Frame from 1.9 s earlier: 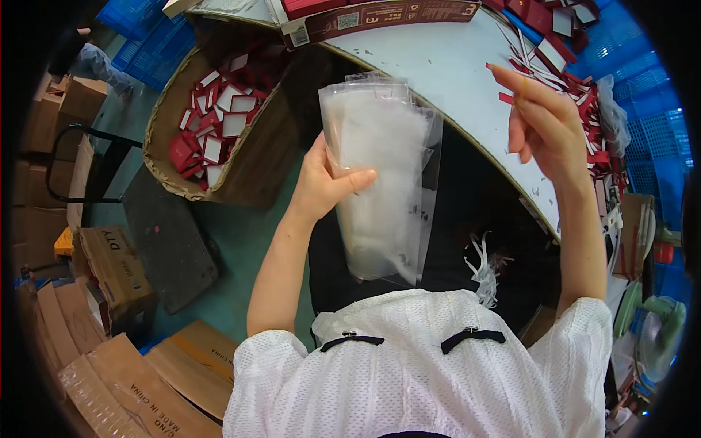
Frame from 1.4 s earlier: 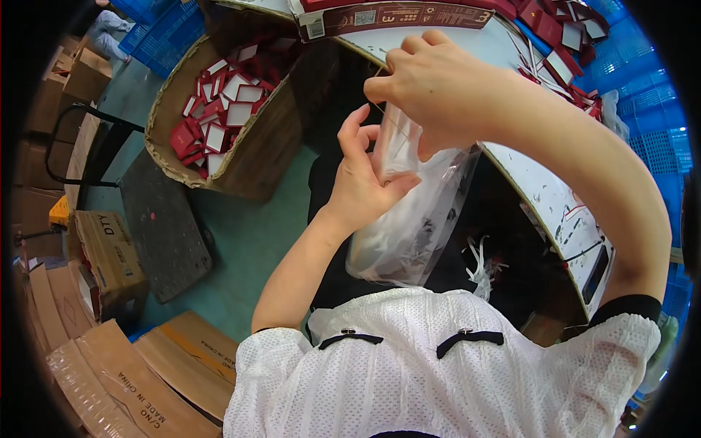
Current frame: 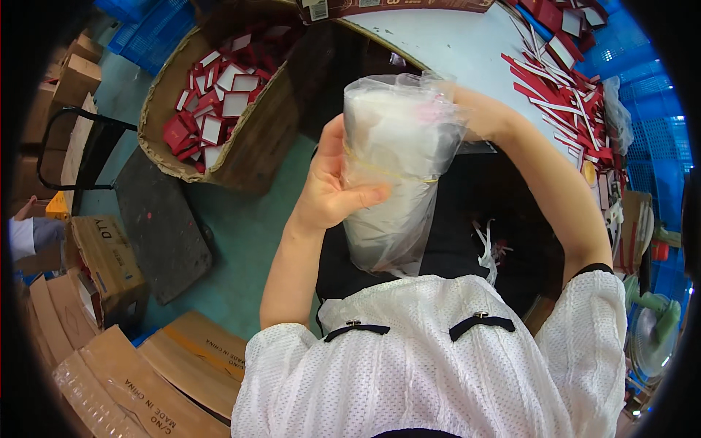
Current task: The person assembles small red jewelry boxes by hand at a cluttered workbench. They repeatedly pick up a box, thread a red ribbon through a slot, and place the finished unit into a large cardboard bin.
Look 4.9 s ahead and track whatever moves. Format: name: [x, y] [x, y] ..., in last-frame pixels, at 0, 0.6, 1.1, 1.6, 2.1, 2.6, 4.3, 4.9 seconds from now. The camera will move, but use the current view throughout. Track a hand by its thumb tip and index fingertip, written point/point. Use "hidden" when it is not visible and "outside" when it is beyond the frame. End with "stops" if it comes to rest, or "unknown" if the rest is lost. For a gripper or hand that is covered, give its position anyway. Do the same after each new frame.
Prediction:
bundle of clear plastic bags: [394, 175] [364, 160] [372, 155] [379, 153] [376, 152] [348, 157] hidden hidden
thin yellow rubber band: [407, 177] [356, 131] [373, 141] [377, 140] [381, 139] hidden hidden hidden
left hand: [386, 194]/[358, 112] [357, 134]/[324, 105] [355, 143]/[329, 114] [380, 140]/[345, 100] [361, 126]/[350, 109] [320, 138]/[325, 128] [342, 223]/[347, 223] [325, 231]/[327, 232]
right hand: [418, 135]/[386, 117] [412, 202]/[395, 190] [394, 139]/[398, 146] [361, 103]/[364, 84] [387, 80]/[411, 36] [352, 162]/[353, 145] [435, 209]/[430, 181] [451, 225]/[454, 204]

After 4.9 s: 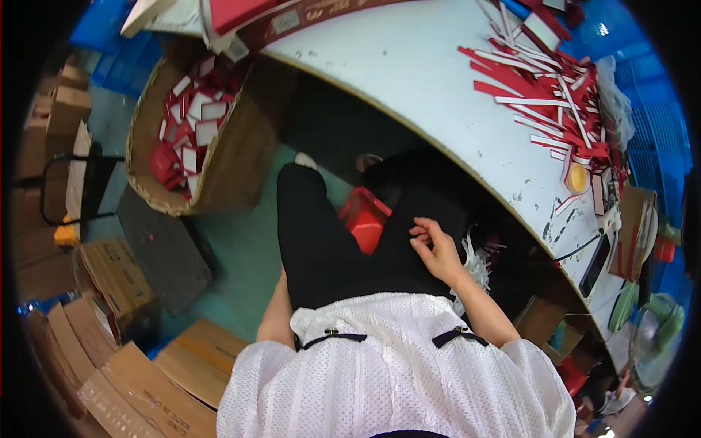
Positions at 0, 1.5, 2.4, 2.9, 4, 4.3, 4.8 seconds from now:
red adhesive ribbon strip: hidden [488, 1] [515, 54] [538, 156] [517, 186] [523, 197] [531, 192]
white backing paper strip: hidden hidden hidden hidden [500, 233] [516, 183] [527, 183]
left hand: [303, 245]/[307, 245] [364, 167]/[358, 163] [513, 59]/[526, 86] [492, 31]/[479, 13] [513, 182]/[498, 200] [509, 191]/[513, 180] [519, 165]/[524, 170]
right hand: [415, 243]/[418, 221] [495, 12]/[502, 10] [528, 101]/[535, 93] [534, 176]/[541, 172] [529, 200]/[524, 190] [547, 196]/[547, 192] [538, 198]/[544, 196]

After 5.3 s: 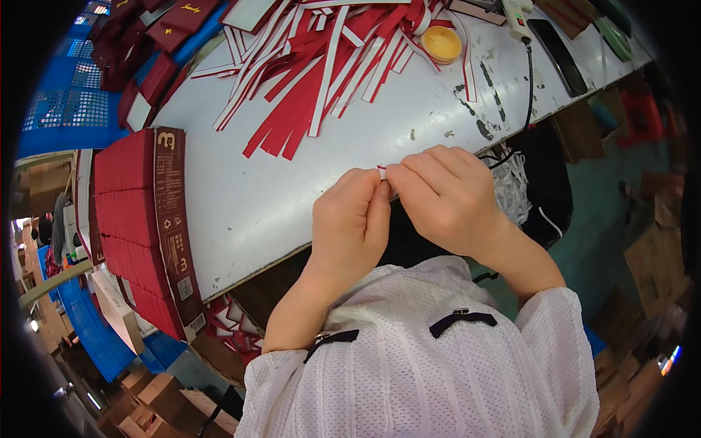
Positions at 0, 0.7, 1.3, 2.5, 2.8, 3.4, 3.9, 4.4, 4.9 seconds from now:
red adhesive ribbon strip: [383, 172] [327, 212] [511, 190] [428, 129] [377, 221] [381, 204] [372, 181] [350, 191] [353, 178]
white backing paper strip: [383, 174] [522, 183] hidden hidden hidden hidden hidden hidden hidden
red jewelry box lid with gold lettering: [250, 11] [250, 11] [250, 11] [395, 209] [336, 157] [335, 167] [300, 159] [334, 178] [325, 167]
left hand: [380, 185]/[385, 184] [209, 238]/[209, 226] [408, 134]/[421, 104] [318, 219]/[367, 206] [347, 198]/[337, 164] [353, 201]/[348, 175] [272, 182]/[281, 148] [254, 189]/[278, 158] [250, 180]/[275, 146]
right hand: [410, 191]/[402, 173] [551, 190]/[548, 186] [518, 187]/[512, 170] [411, 165]/[413, 148] [389, 226]/[401, 230] [395, 211]/[419, 225] [426, 172]/[409, 171] [410, 156]/[390, 138] [430, 155]/[420, 138]

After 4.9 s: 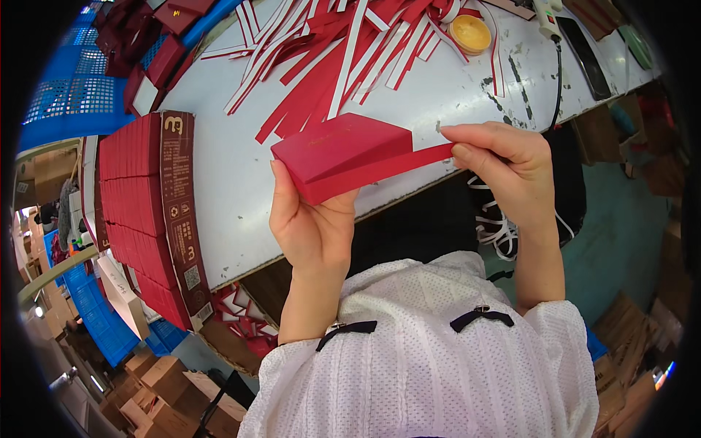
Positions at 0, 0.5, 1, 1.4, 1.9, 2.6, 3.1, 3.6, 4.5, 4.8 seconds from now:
red adhesive ribbon strip: [378, 172] [359, 166] [385, 168] [443, 172] [423, 194] hidden hidden hidden hidden hidden
red jewelry box lid with gold lettering: [342, 155] [353, 151] [366, 149] [374, 150] [392, 186] [326, 200] [124, 274] hidden hidden hidden
red adhesive ribbon strip: hidden hidden hidden hidden hidden hidden [343, 84] [338, 91] [354, 139] [377, 138]
white backing paper strip: hidden hidden hidden hidden hidden hidden hidden hidden [358, 175] [419, 176]
left hand: [265, 170]/[293, 134] [307, 165]/[342, 132] [279, 161]/[310, 134] [297, 163]/[327, 143] [342, 163]/[383, 144] [365, 209]/[341, 151] [128, 312]/[129, 301] [142, 286]/[145, 281] [366, 185]/[389, 183] [386, 187]/[397, 184]
right hand: [460, 152]/[450, 133] [427, 166]/[420, 148] [457, 142]/[453, 123] [484, 156]/[484, 116] [443, 181]/[465, 117] [369, 103]/[359, 100] [377, 67]/[365, 62] [363, 70]/[356, 63] [398, 194]/[384, 165] [435, 172]/[438, 159]

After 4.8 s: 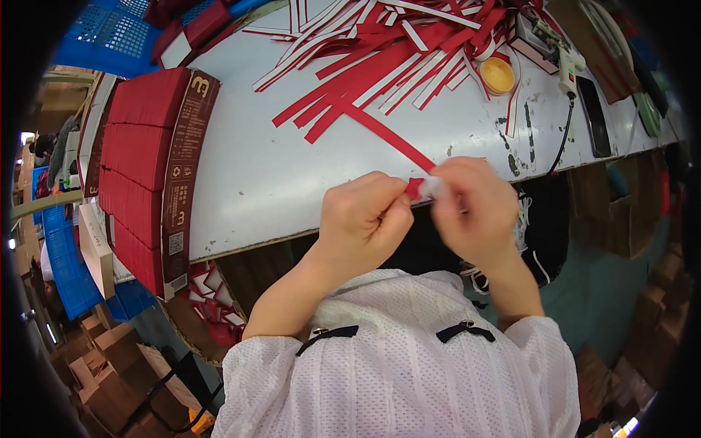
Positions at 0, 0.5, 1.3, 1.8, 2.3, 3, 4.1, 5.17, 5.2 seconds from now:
red adhesive ribbon strip: [400, 146] [276, 215] [566, 274] [572, 257] [460, 197] [489, 154] [316, 218] [329, 219] [334, 214]
white backing paper strip: [430, 188] [543, 214] hidden hidden hidden hidden hidden hidden hidden
red jewelry box lid with gold lettering: [206, 22] [206, 22] [205, 19] [214, 19] [260, 30] [400, 201] [288, 185] [270, 184] [268, 181]
left hand: [397, 192]/[407, 193] [149, 206]/[151, 195] [211, 32]/[194, 16] [210, 39]/[200, 21] [220, 25]/[226, 24] [324, 169]/[375, 155] [264, 206]/[284, 177] [252, 207]/[260, 182] [238, 203]/[249, 177]
right hand: [446, 187]/[451, 177] [572, 225]/[569, 217] [661, 253]/[654, 252] [618, 234]/[607, 219] [455, 194]/[437, 203] [451, 176]/[474, 154] [335, 235]/[368, 247] [384, 217]/[373, 209] [395, 207]/[377, 190]

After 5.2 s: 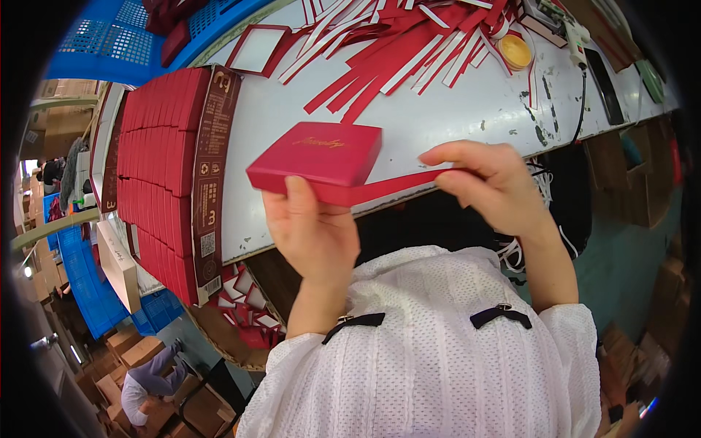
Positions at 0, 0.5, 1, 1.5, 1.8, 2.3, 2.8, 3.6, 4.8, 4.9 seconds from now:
red adhesive ribbon strip: [392, 186] [378, 192] [394, 173] [393, 176] [394, 174] [448, 174] [426, 180] hidden hidden hidden
red jewelry box lid with gold lettering: [318, 160] [364, 170] [368, 162] [368, 142] [375, 153] [371, 163] [394, 177] [360, 219] hidden hidden
left hand: [289, 183]/[299, 155] [283, 179]/[306, 157] [290, 171]/[311, 153] [316, 153]/[343, 128] [299, 158]/[331, 137] [310, 166]/[336, 148] [353, 159]/[394, 141] [345, 218]/[340, 194] [136, 258]/[138, 248] [126, 274]/[127, 264]
right hand: [447, 177]/[428, 161] [443, 168]/[423, 145] [464, 158]/[455, 141] [451, 173]/[443, 154] [463, 150]/[458, 133] [482, 161]/[484, 129] [438, 185]/[452, 144] [379, 212]/[393, 222] [357, 160]/[357, 158] [359, 162]/[358, 159]

